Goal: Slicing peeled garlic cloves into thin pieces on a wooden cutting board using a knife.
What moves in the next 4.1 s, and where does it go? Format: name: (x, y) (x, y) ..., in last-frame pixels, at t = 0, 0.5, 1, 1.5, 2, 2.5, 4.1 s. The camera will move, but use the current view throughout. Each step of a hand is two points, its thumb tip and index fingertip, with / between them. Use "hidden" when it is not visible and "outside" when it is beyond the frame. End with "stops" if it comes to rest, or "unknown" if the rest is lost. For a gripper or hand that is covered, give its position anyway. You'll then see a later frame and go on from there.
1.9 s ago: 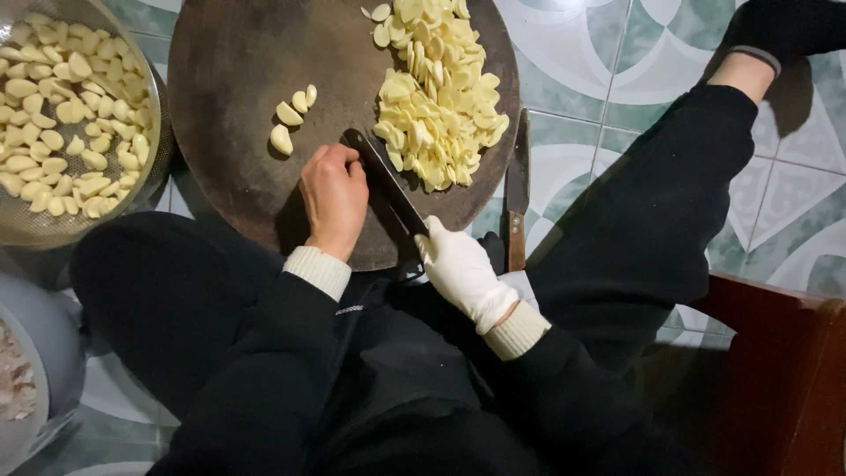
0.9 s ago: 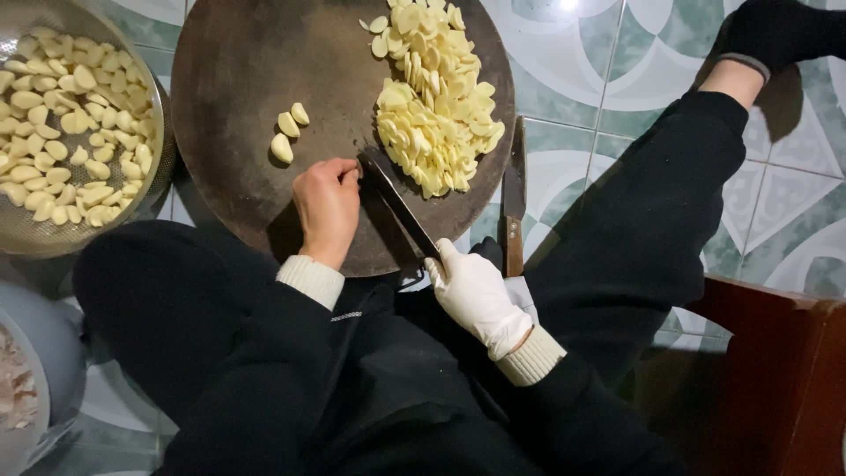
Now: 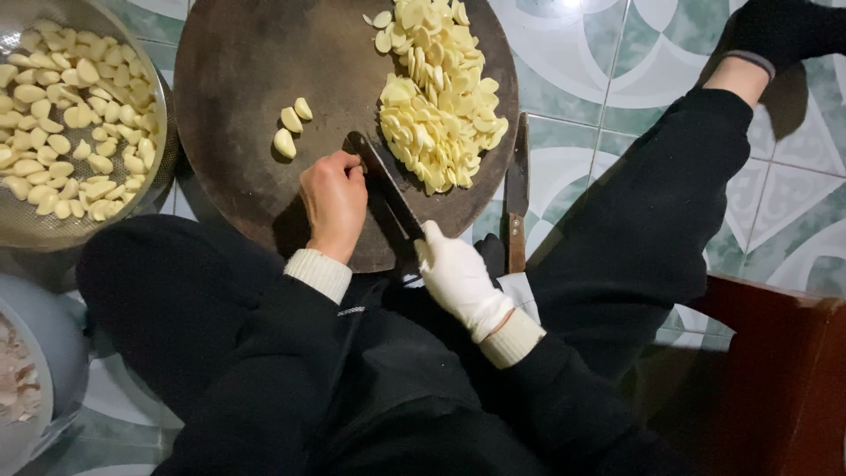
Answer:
dark-bladed kitchen knife: (394, 194) (395, 203) (402, 208) (403, 219) (412, 219) stops
small peeled garlic clove: (362, 167) (365, 166) (368, 165) (382, 163) hidden hidden hidden
peeled garlic clove: (303, 108) (303, 108) (303, 108) (334, 142) (363, 174) (368, 180) (371, 181)
left hand: (353, 169)/(357, 160) (354, 167)/(357, 158) (355, 171)/(359, 164) (307, 135)/(318, 117) (366, 173)/(362, 168) (363, 186)/(363, 175) (362, 187)/(363, 178)
right hand: (418, 242)/(425, 235) (417, 250)/(426, 243) (426, 257)/(436, 251) (437, 264)/(444, 258) stops

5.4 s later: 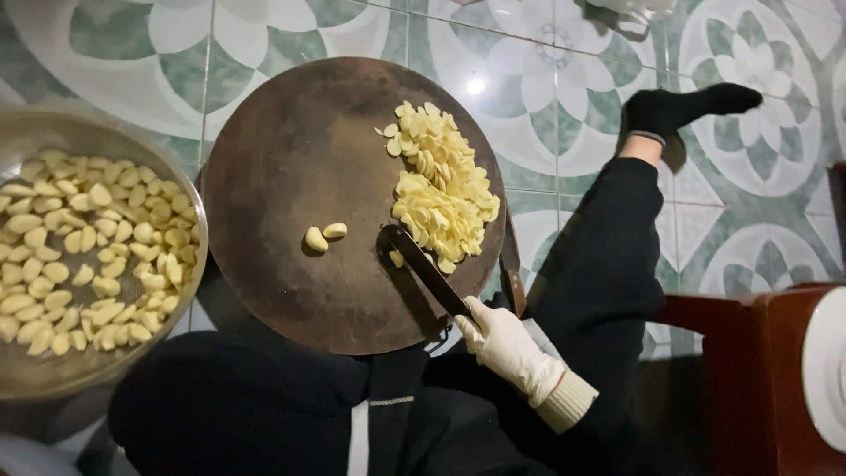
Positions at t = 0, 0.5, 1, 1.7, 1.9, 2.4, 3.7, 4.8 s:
right hand: (457, 319)/(461, 307) (468, 318)/(475, 302) (461, 320)/(471, 303) (452, 315)/(450, 290) (457, 316)/(457, 289) (452, 315)/(454, 288) (444, 332)/(445, 307) (464, 333)/(447, 303)

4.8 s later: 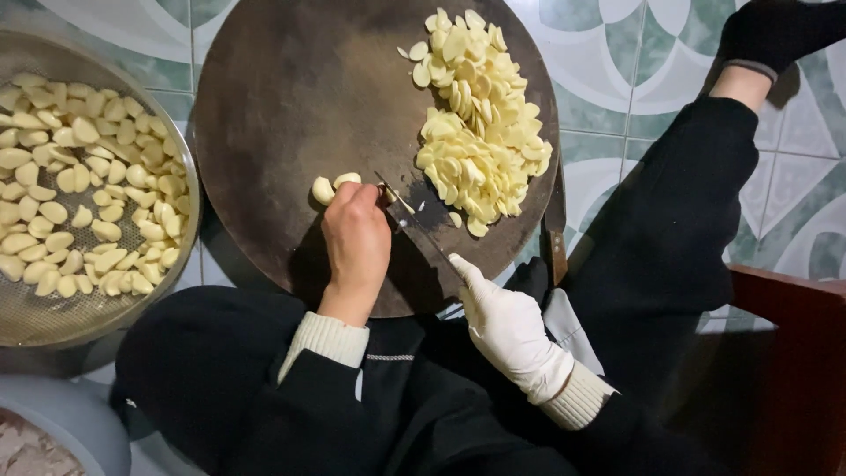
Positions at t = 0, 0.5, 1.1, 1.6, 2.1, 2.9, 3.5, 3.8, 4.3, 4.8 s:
dark-bladed kitchen knife: (427, 234) (428, 219) (426, 220) (416, 216) (425, 230) (435, 231) (431, 232) (426, 234) (424, 212) (413, 219)
peeled garlic clove: (346, 180) (346, 180) (346, 180) (346, 180) (346, 180) (367, 185) (384, 193) stops
right hand: (466, 295)/(452, 258) (460, 277)/(457, 259) (459, 278)/(460, 260) (448, 270)/(458, 259) (457, 282)/(469, 270) (466, 284)/(472, 273) (450, 281)/(458, 273) (446, 276)/(454, 267) (456, 275)/(460, 262) (445, 270)/(453, 258)

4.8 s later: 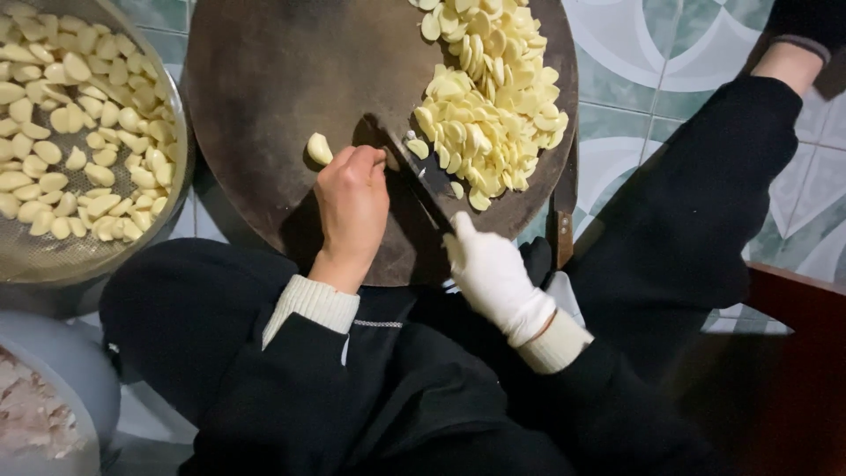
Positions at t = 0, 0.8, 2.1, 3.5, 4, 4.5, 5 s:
dark-bladed kitchen knife: (422, 186) (430, 193) (427, 221) (425, 187) (413, 183) (410, 196) (422, 210)
large peeled garlic clove: (319, 148) (319, 148) (317, 152) (385, 159) (381, 162) stops
left hand: (378, 161)/(383, 153) (375, 165)/(381, 160) (311, 160)/(311, 134) (371, 166)/(377, 153) stops
right hand: (451, 243)/(461, 231) (460, 255)/(472, 243) (457, 265)/(467, 254) (454, 251)/(463, 240) (440, 245)/(453, 234) (440, 256)/(449, 243) (455, 268)/(465, 256)

